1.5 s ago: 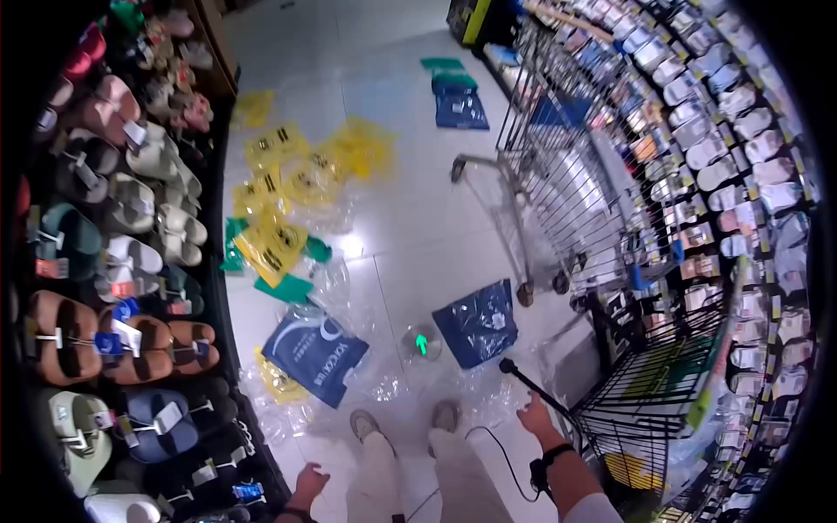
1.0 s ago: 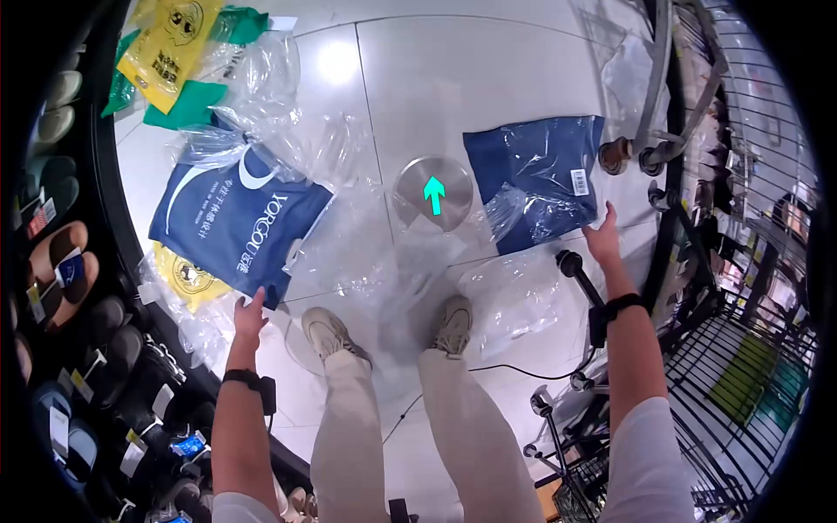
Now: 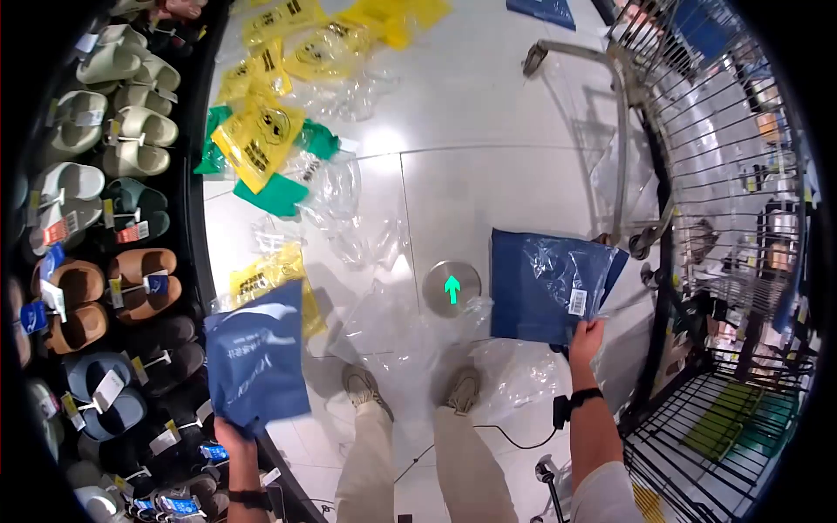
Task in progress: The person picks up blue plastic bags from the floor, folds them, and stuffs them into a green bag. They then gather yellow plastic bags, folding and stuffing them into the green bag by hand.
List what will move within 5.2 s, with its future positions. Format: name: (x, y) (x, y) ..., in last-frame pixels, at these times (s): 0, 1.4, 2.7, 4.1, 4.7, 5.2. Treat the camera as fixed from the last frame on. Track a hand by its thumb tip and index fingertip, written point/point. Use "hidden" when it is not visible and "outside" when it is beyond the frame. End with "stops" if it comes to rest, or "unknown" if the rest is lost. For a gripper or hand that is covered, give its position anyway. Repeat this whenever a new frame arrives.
navy blue plastic bag: (258, 362) (88, 472) hidden hidden hidden hidden

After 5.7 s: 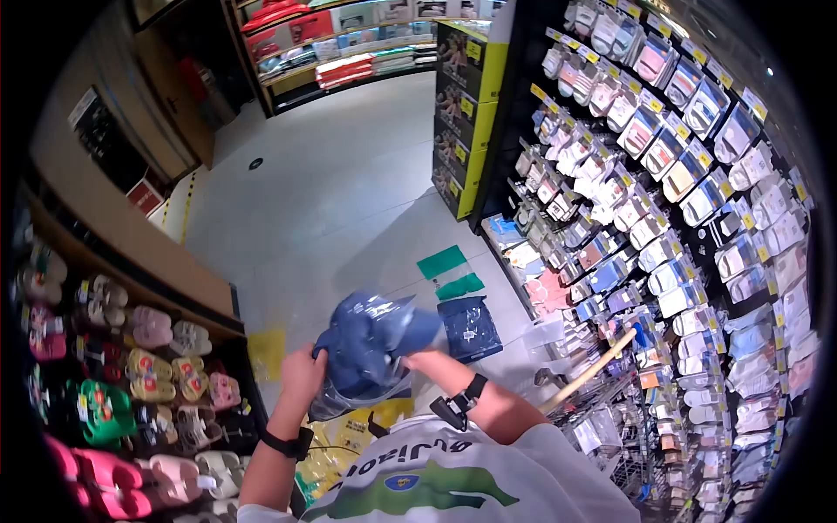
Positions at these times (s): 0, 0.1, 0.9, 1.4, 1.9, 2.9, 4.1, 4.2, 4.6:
navy blue plastic bag: (360, 360) (358, 328) (455, 188) (440, 231) (448, 273) (480, 290) (446, 329) stops
navy blue plastic bag: (469, 328) (469, 328) (469, 328) (469, 328) (469, 328) (453, 349) (394, 319) (393, 319) (411, 349)
left hand: (323, 348)/(314, 353) (330, 312)/(321, 319) (452, 160)/(444, 161) (455, 191)/(461, 199) (459, 256)/(464, 261) (484, 264)/(493, 267) (459, 313)/(465, 319) (459, 314)/(464, 321) (453, 318)/(462, 326)
right hand: (382, 325)/(378, 307) (369, 301)/(372, 280) (437, 203)/(439, 204) (425, 238)/(431, 247) (441, 280)/(441, 274) (457, 370)/(461, 371) (386, 325)/(397, 324) (385, 323)/(394, 324) (407, 364)/(411, 365)

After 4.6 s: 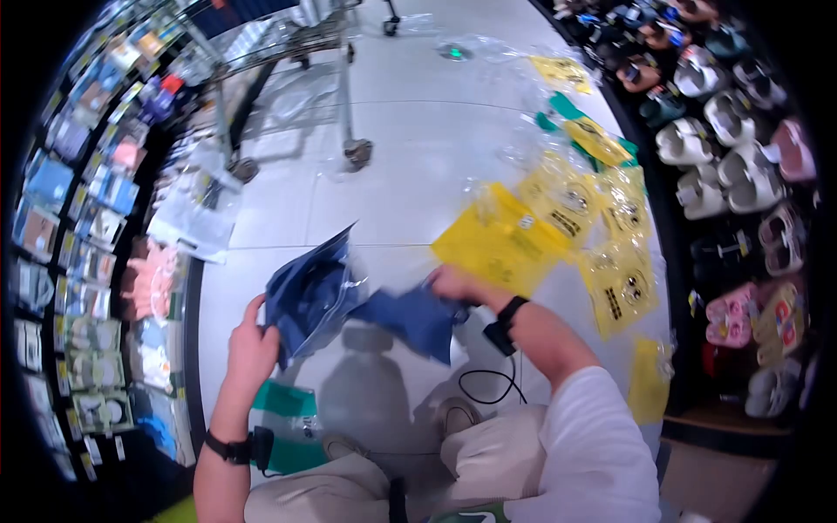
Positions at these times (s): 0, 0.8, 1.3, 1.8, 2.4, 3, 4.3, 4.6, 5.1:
navy blue plastic bag: (311, 294) (331, 268) (353, 344) (355, 313) (382, 316) (400, 314) (386, 301) (341, 302) (472, 270)
navy blue plastic bag: (416, 320) (294, 363) (349, 337) (369, 366) (345, 376) hidden hidden hidden hidden
left hand: (269, 327)/(262, 296) (302, 336)/(304, 327) (314, 351)/(316, 359) (321, 345)/(321, 365) (309, 334)/(304, 337) (349, 369)/(351, 389) (315, 345)/(314, 346) (287, 307)/(291, 304) (361, 264)/(361, 288)
right hand: (438, 294)/(429, 291) (337, 311)/(314, 309) (318, 346)/(311, 336) (355, 352)/(351, 343) (362, 361)/(329, 335) (355, 346)/(351, 336) (371, 341)/(362, 330) (370, 358)/(356, 344) (549, 327)/(561, 316)

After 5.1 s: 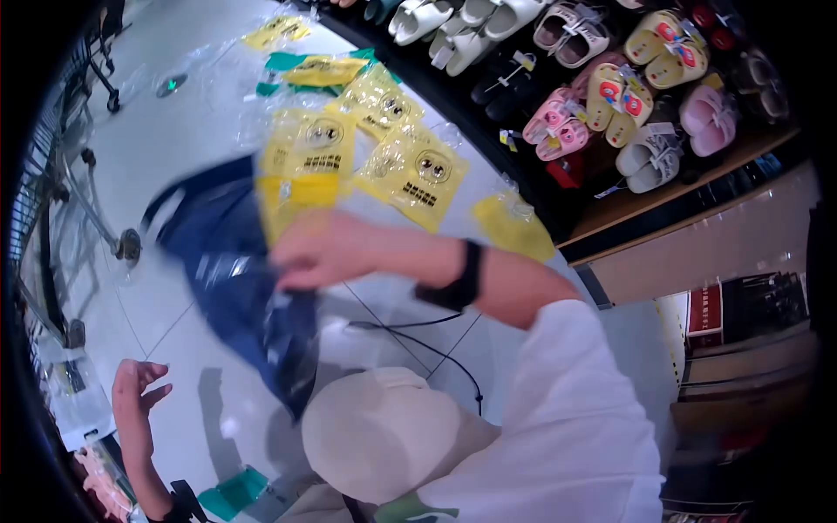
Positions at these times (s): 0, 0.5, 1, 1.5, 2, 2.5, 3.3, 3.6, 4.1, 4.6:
navy blue plastic bag: (249, 275) (512, 194) (474, 225) (469, 226) (456, 212) (462, 202) stops
green and clear plastic bag: (242, 496) (242, 496) (242, 496) (242, 496) (222, 492) (135, 404) (250, 249) (275, 187) (197, 201) (169, 172)
left hand: (129, 362)/(148, 377) (160, 398)/(173, 416) (170, 443)/(178, 452) (306, 522)/outside (243, 508)/(231, 503) (140, 452)/(118, 432) (249, 203)/(239, 195) (231, 183)/(254, 175) (187, 188)/(203, 177) (168, 169)/(173, 170)
right hand: (289, 288)/(298, 269) (508, 188)/(514, 182) (487, 197)/(488, 180) (392, 218)/(375, 195) (433, 248)/(420, 230) (362, 249)/(347, 236) (245, 245)/(243, 238) (270, 180)/(271, 175) (191, 210)/(197, 176) (338, 114)/(337, 113)

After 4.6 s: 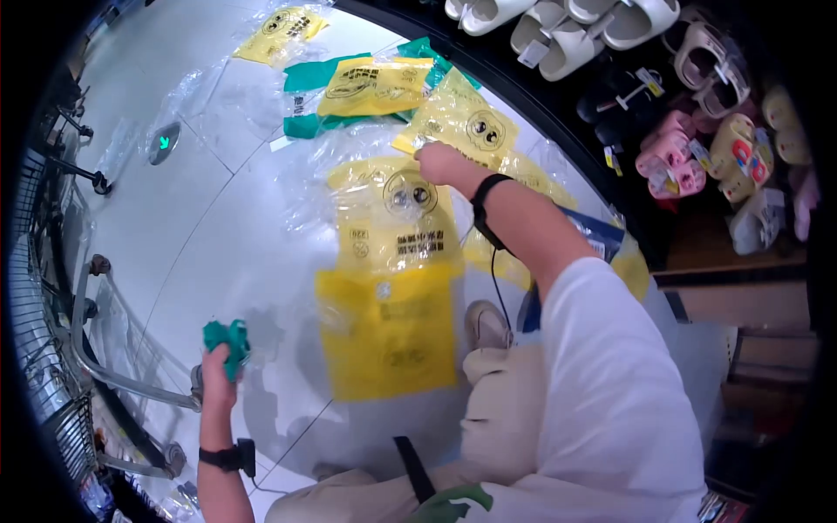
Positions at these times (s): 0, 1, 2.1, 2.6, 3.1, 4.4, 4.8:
green and clear plastic bag: (228, 344) (212, 264) (301, 255) (294, 245) (326, 272) hidden hidden
green and clear plastic bag: (425, 63) (439, 38) (336, 226) (378, 183) (310, 293) (225, 299) (232, 287)
green and clear plastic bag: (311, 98) (311, 98) (311, 98) (311, 98) (311, 98) (311, 98) (336, 100)
yellow printed plastic bag: (375, 85) outside (414, 70) stops
left hand: (225, 343)/(229, 332) (203, 237)/(199, 205) (312, 258)/(290, 251) (287, 212)/(297, 231) (326, 273)/(297, 250) (180, 323)/(190, 350) (185, 305)/(194, 332)
right hand: (424, 169)/(420, 163) (486, 20)/(482, 15) (331, 246)/(346, 249) (352, 307)/(367, 295) (352, 342)/(350, 334) (373, 120)/(371, 118) (379, 124)/(379, 122)

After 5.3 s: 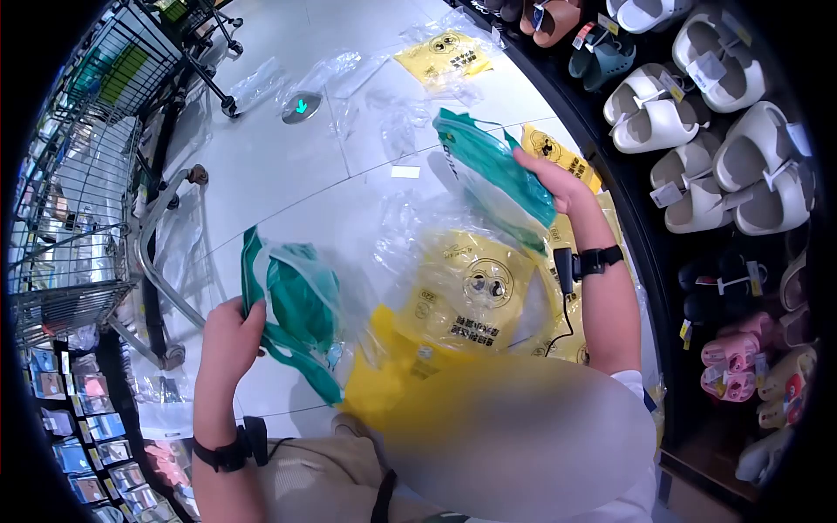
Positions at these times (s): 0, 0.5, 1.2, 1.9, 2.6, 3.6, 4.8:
green and clear plastic bag: (296, 311) (328, 300) (317, 304) (315, 305) (317, 309) (341, 320) (328, 318)
green and clear plastic bag: (494, 177) (535, 255) (535, 260) (534, 293) (551, 250) hidden hidden
left hand: (260, 297)/(259, 319) (291, 283)/(287, 303) (284, 285)/(277, 302) (283, 282)/(278, 300) (290, 285)/(286, 298) (359, 308)/(356, 322) (431, 351)/(427, 349)
right hand: (514, 147)/(501, 163) (545, 258)/(544, 241) (542, 268)/(548, 256) (521, 311)/(540, 274) (559, 234)/(566, 237) (379, 318)/(363, 300) (379, 354)/(367, 305)

